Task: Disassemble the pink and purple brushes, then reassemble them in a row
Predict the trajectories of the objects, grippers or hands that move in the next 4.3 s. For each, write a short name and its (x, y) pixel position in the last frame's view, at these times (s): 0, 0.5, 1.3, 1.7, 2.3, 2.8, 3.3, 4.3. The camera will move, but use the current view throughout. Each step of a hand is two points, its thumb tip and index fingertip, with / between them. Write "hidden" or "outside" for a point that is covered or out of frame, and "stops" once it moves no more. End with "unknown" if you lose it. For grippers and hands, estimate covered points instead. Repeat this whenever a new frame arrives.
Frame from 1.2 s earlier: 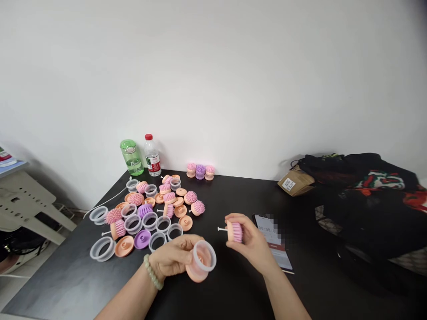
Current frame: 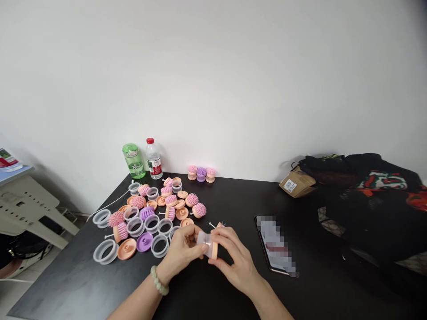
pink bristle brush head: hidden hidden (217, 230) (204, 221) stops
clear plastic brush cylinder: (204, 244) (192, 242) (193, 242) (192, 236) hidden hidden hidden hidden
peach round brush base: (214, 248) (209, 249) (208, 243) (203, 234) (209, 231) stops
pink bristle brush head: (211, 172) (211, 172) (211, 172) (211, 172) (211, 172) (209, 175) (213, 223) (220, 233)
clear plastic brush cylinder: (211, 178) (211, 178) (211, 178) (211, 178) (211, 178) (206, 197) (199, 229) (203, 236)
peach round brush base: (211, 180) (211, 180) (211, 180) (211, 180) (211, 180) (207, 183) (195, 233) (195, 238)
left hand: (209, 242)/(203, 242) (189, 249)/(201, 232) (194, 253)/(199, 232) (193, 245)/(198, 228) (220, 260)/(212, 249) (211, 247)/(212, 246) (204, 241)/(196, 221) (201, 240)/(199, 228)
right hand: (212, 253)/(210, 240) (211, 256)/(206, 248) (218, 249)/(213, 220) (210, 242)/(201, 213) (210, 185)/(211, 173) (207, 176)/(211, 173) (198, 231)/(207, 209) (205, 253)/(208, 222)

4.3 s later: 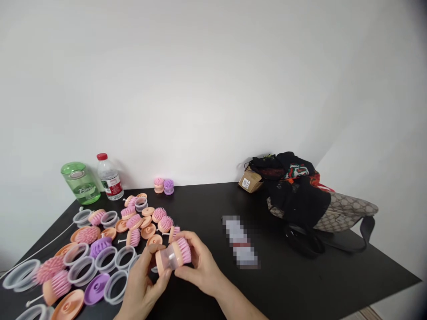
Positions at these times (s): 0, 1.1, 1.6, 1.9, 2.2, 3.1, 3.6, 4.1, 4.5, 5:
pink bristle brush head: (182, 252) (183, 254) (180, 256) (182, 259) (184, 272) (170, 269) hidden hidden hidden hidden
clear plastic brush cylinder: (170, 258) (170, 262) (168, 267) (170, 270) (169, 287) (158, 248) (167, 255) (167, 259) stops
peach round brush base: (160, 263) (161, 266) (160, 273) (163, 275) (157, 303) (165, 254) (177, 257) stops
left hand: (168, 263)/(165, 249) (176, 268)/(169, 249) (179, 272)/(166, 249) (182, 273)/(170, 254) (165, 272)/(171, 264) (153, 251)/(159, 237) (172, 265)/(170, 246) (174, 263)/(165, 253) (175, 264)/(165, 254) (176, 268)/(166, 254)
right hand: (172, 278)/(174, 240) (172, 278)/(176, 242) (173, 275)/(177, 240) (174, 276)/(177, 240) (189, 305)/(177, 259) (184, 264)/(179, 242) (174, 268)/(174, 248) (172, 278)/(174, 242) (173, 273)/(174, 246) (175, 279)/(174, 248)

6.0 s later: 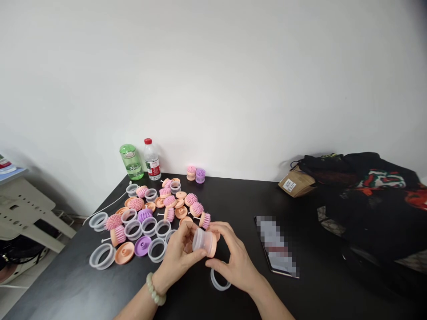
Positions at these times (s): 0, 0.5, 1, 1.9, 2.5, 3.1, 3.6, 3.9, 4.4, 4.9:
clear plastic brush cylinder: (221, 278) (221, 278) (221, 278) (223, 279) (201, 258) (191, 238) hidden hidden hidden hidden
clear plastic brush cylinder: (202, 241) (193, 235) (191, 255) (182, 265) (173, 239) hidden hidden hidden hidden hidden
peach round brush base: (212, 244) (218, 241) (214, 244) (208, 247) (209, 244) (206, 241) (199, 252) stops
purple bristle brush head: (200, 172) (200, 172) (200, 172) (200, 172) (200, 172) (200, 172) (200, 172) (200, 172) (196, 175) (208, 196)
clear plastic brush cylinder: (200, 178) (200, 178) (200, 178) (200, 178) (200, 178) (200, 178) (200, 178) (200, 178) (201, 188) (202, 201)
purple round brush base: (200, 180) (200, 180) (200, 180) (200, 180) (200, 180) (200, 180) (200, 180) (200, 180) (195, 181) (198, 205)
left hand: (208, 250)/(200, 235) (194, 232)/(191, 227) (182, 261)/(201, 242) (223, 287)/(229, 286) (201, 256)/(202, 265) (183, 239)/(190, 238) (199, 227)/(199, 225) (204, 235)/(209, 225) (203, 237)/(201, 241) (197, 237)/(195, 220)
right hand: (205, 258)/(208, 231) (217, 246)/(215, 234) (220, 255)/(207, 238) (212, 253)/(203, 240) (209, 250)/(204, 248) (212, 247)/(204, 237) (212, 233)/(207, 219) (209, 199)/(208, 185) (193, 174)/(195, 169) (205, 196)/(210, 186)

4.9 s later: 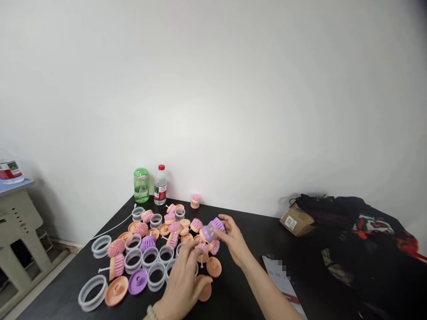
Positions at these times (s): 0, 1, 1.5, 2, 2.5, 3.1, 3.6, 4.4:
purple bristle brush head: (218, 227) (224, 270) (223, 277) (225, 273) (223, 275) (222, 273) (222, 272) (233, 267)
clear plastic brush cylinder: (211, 231) (212, 269) (211, 273) (213, 276) stops
purple round brush base: (206, 235) (204, 267) (203, 270) (204, 280) (202, 277) (203, 281) (203, 279) (203, 284)
left hand: (205, 272)/(205, 251) (206, 271)/(208, 256) (206, 265)/(210, 260) (215, 286)/(213, 265) (217, 286)/(211, 265) (212, 281)/(210, 269) (214, 283)/(211, 267) (210, 280)/(206, 255)
right hand: (214, 226)/(217, 216) (218, 285)/(215, 254) (215, 287)/(216, 268) (221, 286)/(214, 263) (217, 289)/(215, 265) (214, 285)/(215, 258) (215, 286)/(216, 252) (227, 281)/(225, 254)

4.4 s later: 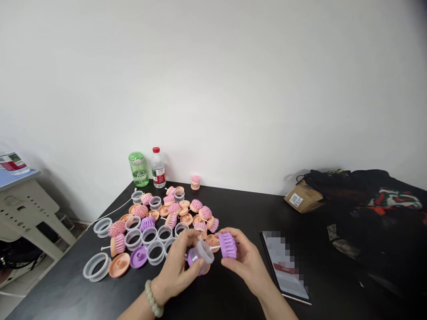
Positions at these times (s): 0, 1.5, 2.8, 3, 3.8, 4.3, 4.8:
clear plastic brush cylinder: (203, 254) (204, 251) (178, 293) (174, 277) (168, 266) stops
purple round brush base: (195, 262) (215, 252) (210, 298) (197, 289) (186, 268) stops
left hand: (202, 258)/(200, 234) (210, 259)/(207, 240) (169, 304)/(187, 285) (163, 275)/(184, 263) outside/(217, 314) (225, 277)/(233, 277) unknown
right hand: (219, 259)/(220, 233) (208, 264)/(210, 240) (212, 312)/(213, 300) (197, 306)/(199, 297) (221, 277)/(218, 264) (231, 222)/(225, 213) (191, 183)/(194, 177)

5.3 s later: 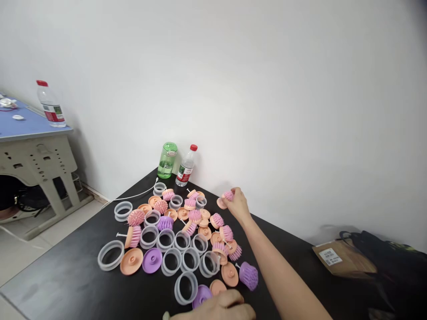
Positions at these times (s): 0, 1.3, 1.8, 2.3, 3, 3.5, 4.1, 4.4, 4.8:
pink bristle brush head: (228, 196) (274, 303) (278, 311) (281, 310) (277, 305) (270, 302) (275, 318) (262, 310) (271, 317)
clear brush cylinder with peach base: (222, 202) (252, 294) (252, 299) (252, 297) (250, 297) (249, 297) (244, 304) (238, 301) (240, 305)
left hand: outside (238, 292)/(259, 292) outside/(252, 287) (247, 309)/(251, 285) (249, 309)/(250, 287) outside/(257, 296) outside/(250, 292) (249, 318)/(247, 293) (246, 319)/(246, 293)
right hand: (223, 197)/(227, 190) (260, 302)/(250, 277) (263, 318)/(256, 284) outside/(262, 271) (266, 315)/(258, 271) (255, 309)/(252, 273) outside/(258, 282) outside/(254, 270) outside/(258, 275)

